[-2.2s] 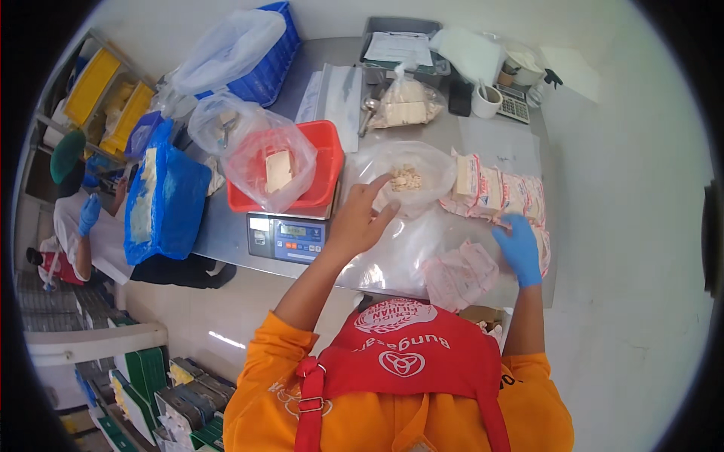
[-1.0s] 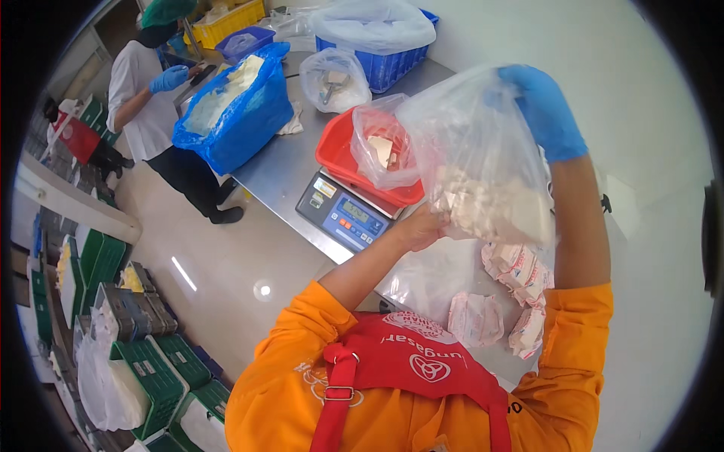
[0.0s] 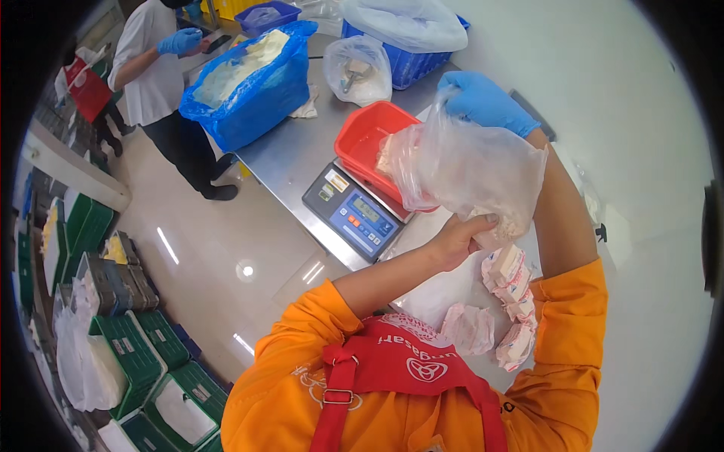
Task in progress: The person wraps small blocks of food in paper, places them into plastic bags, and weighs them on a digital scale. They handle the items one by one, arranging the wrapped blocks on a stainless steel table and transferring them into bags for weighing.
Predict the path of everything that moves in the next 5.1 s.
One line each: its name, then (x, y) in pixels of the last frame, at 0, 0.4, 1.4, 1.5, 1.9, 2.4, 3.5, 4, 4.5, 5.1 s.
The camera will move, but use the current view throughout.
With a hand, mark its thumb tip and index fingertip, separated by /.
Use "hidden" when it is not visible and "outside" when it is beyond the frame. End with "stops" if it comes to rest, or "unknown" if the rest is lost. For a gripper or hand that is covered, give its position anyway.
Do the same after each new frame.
large clear bag of food crumbs: (481, 175) (502, 201) (449, 259) (448, 269) (437, 265) (433, 271) (438, 270) (438, 269) (442, 271) (440, 274)
left hand: (492, 217)/(500, 203) (499, 249)/(502, 220) (429, 283)/(427, 249) (436, 286)/(438, 257) (446, 281)/(447, 230) (425, 275)/(406, 272) (427, 282)/(425, 235) (422, 280)/(416, 236) (427, 282)/(422, 238) (427, 281)/(425, 237)
right hand: (452, 113)/(442, 107) (508, 134)/(504, 126) (456, 198)/(453, 184) (425, 171)/(428, 161) (411, 177)/(412, 170) (410, 172)/(413, 161) (441, 202)/(442, 200) (422, 164)/(419, 155) (431, 158)/(430, 157) (431, 268)/(433, 268)

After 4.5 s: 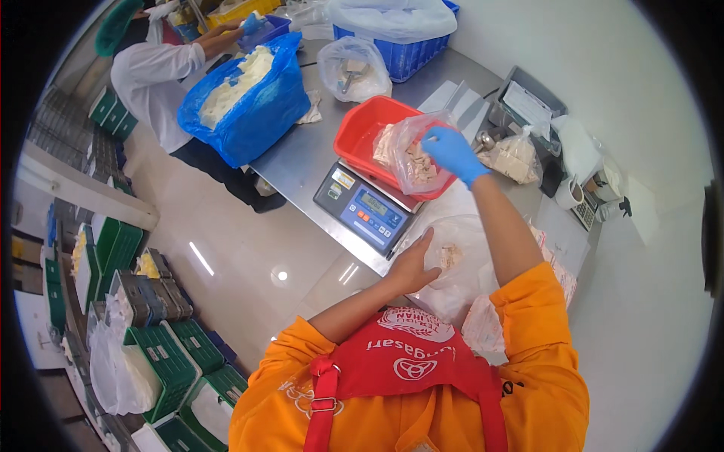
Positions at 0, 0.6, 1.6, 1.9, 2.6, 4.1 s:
large clear bag of food crumbs: (455, 259) (454, 262) (453, 260) (454, 260) (457, 256) (462, 244)
clear bag with food block and pieces: (414, 155) (414, 155) (414, 155) (414, 155) (414, 153) (210, 246)
left hand: (437, 271)/(428, 227) (438, 270)/(431, 226) (428, 270)/(424, 228) (431, 270)/(428, 227) (437, 265)/(435, 223) (149, 298)/(138, 275)
right hand: (425, 146)/(425, 144) (444, 256)/(447, 257) (430, 152)/(425, 145) (429, 148)/(422, 141) (442, 142)/(437, 137) (232, 221)/(202, 178)

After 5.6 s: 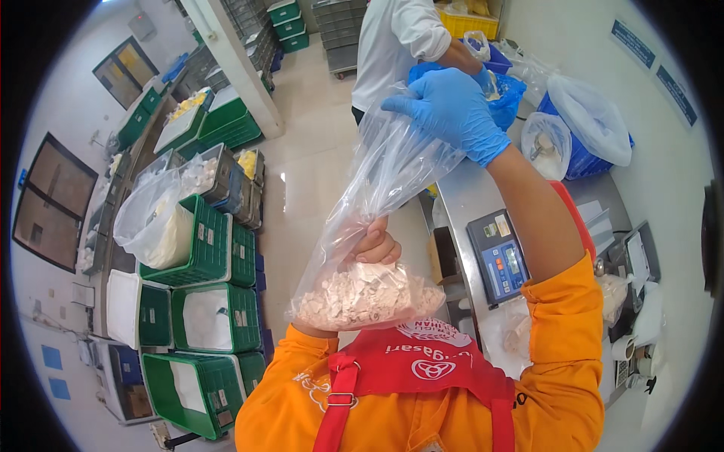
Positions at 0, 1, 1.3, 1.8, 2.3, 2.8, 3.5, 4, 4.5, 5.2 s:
clear bag with food block and pieces: (364, 266) (393, 173) (385, 245) (411, 226) (476, 316) (588, 345) (582, 284) (587, 293) stops
empty clear plastic bag: hidden hidden hidden hidden hidden hidden (612, 395) (600, 379) (614, 401) (530, 392)
left hand: (351, 208)/(370, 232) (338, 148)/(324, 134) (379, 197)/(377, 185) (410, 206)/(417, 196) (507, 263)/(526, 257) (620, 338)/(619, 338) (620, 280)/(632, 262) (546, 372)/(548, 371) (533, 394)/(541, 390) (476, 394)/(499, 378)
right hand: (388, 106)/(421, 108) (361, 277)/(341, 273) (387, 221)/(396, 218) (425, 201)/(440, 162) (519, 279)/(520, 274) (617, 414)/(625, 407) outside (590, 390)/(594, 389) (631, 402)/(627, 404) (544, 417)/(554, 412)

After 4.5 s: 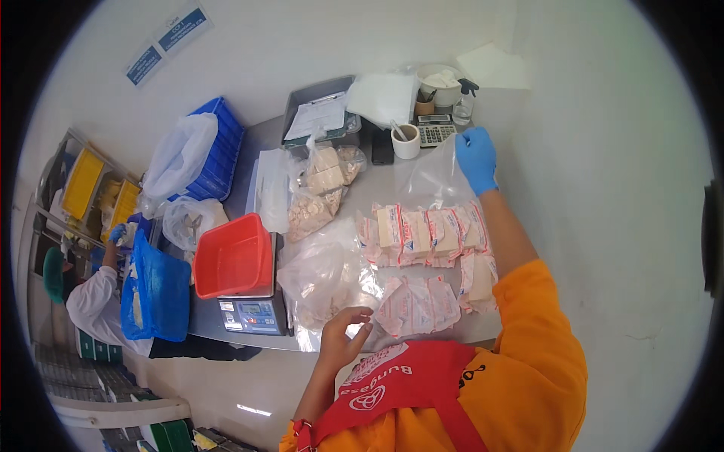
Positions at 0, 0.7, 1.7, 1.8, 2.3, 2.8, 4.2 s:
empty clear plastic bag: (439, 177) (314, 369) (282, 414) (281, 396) (295, 361) (213, 272) (218, 278)
left hand: (368, 325)/(367, 314) (320, 405)/(314, 379) (288, 445)/(286, 431) (299, 418)/(291, 408) (255, 392)/(273, 362) (272, 322)/(217, 273) (210, 280)/(191, 264)
right hand: (460, 135)/(464, 140) (386, 329)/(385, 314) (315, 357)/(316, 361) (324, 349)/(321, 355) (329, 316)/(331, 321) (268, 265)/(271, 267) (217, 278)/(206, 272)

